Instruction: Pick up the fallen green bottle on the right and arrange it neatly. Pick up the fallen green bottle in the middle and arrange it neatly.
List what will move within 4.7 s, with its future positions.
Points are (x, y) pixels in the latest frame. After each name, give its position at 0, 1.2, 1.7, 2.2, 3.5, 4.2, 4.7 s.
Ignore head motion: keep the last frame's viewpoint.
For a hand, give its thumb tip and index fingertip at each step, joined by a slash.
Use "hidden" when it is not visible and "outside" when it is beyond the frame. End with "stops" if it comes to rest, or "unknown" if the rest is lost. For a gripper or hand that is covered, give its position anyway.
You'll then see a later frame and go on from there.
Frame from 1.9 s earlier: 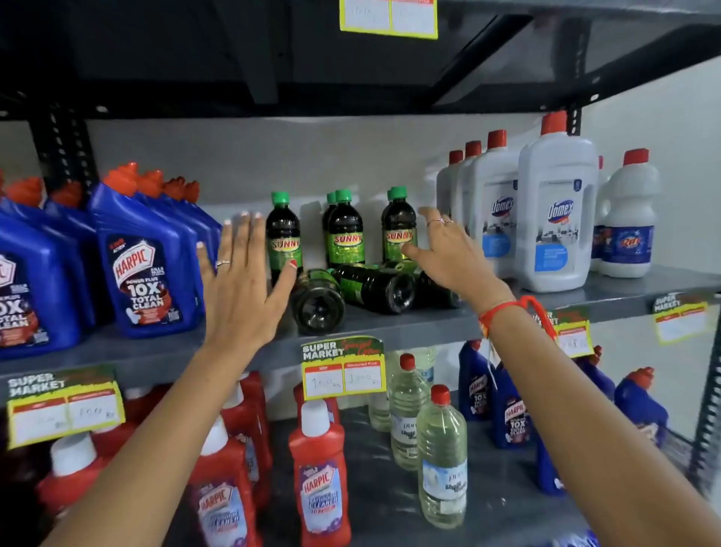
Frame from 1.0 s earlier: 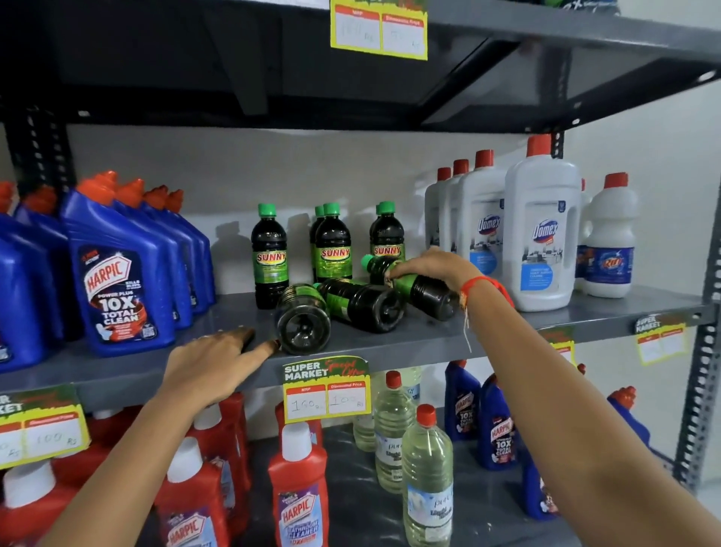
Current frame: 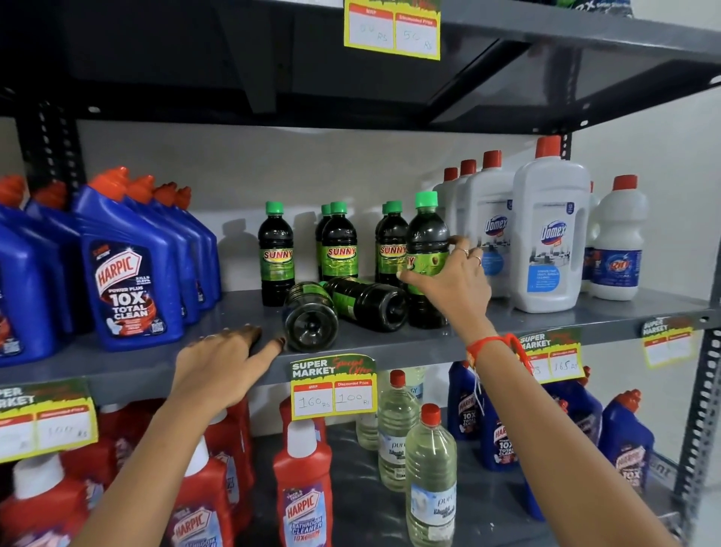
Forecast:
dark Sunny bottle with green cap: (364, 302) (364, 302) (360, 305) (354, 254) (361, 266) stops
left hand: (279, 337)/(262, 327) (275, 351)/(256, 360) (274, 352)/(262, 358) (275, 352)/(262, 356) (274, 350)/(262, 354) (274, 348)/(264, 350) (275, 348)/(263, 348)
right hand: (397, 273)/(458, 242) (413, 270)/(456, 241) (338, 306)/(359, 284) (331, 251)/(366, 226) (347, 267)/(380, 246) (334, 282)/(386, 253) (336, 283)/(382, 256)

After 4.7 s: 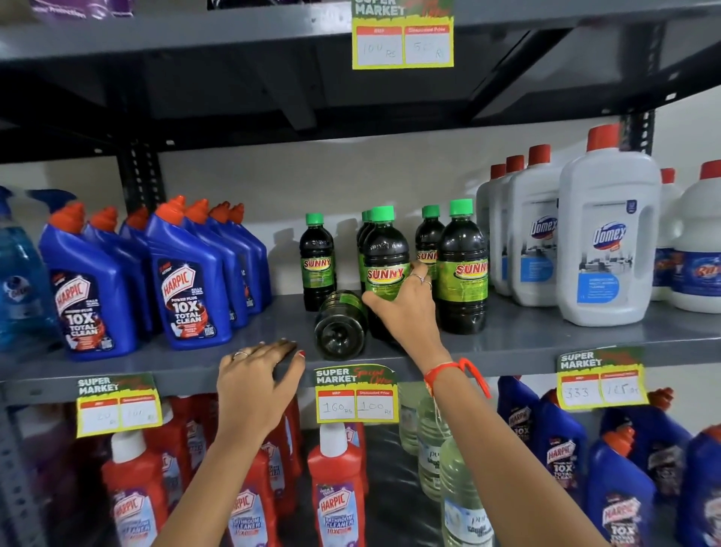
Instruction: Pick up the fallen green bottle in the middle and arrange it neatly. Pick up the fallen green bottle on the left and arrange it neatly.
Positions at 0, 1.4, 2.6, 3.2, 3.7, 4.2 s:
dark Sunny bottle with green cap: (340, 325) (331, 322) (310, 281) stops
left hand: (300, 355)/(294, 353) (287, 360)/(273, 356) (288, 358)/(276, 349) stops
right hand: (362, 293)/(410, 265) (305, 288)/(322, 266) (289, 308)/(341, 262) (292, 312)/(336, 276) (293, 311)/(340, 280) (293, 313)/(328, 280)

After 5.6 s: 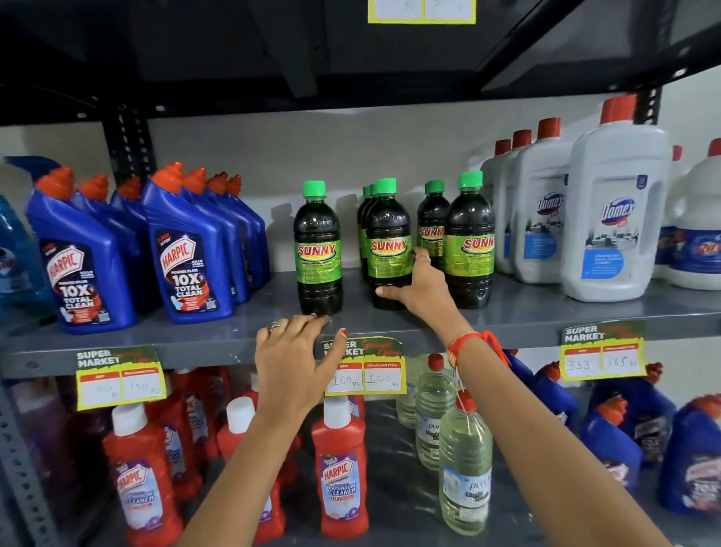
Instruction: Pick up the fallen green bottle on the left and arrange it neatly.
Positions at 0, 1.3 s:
left hand: (343, 331)/(326, 326) (434, 339)/(416, 322)
right hand: (376, 290)/(411, 256) (442, 286)/(473, 252)

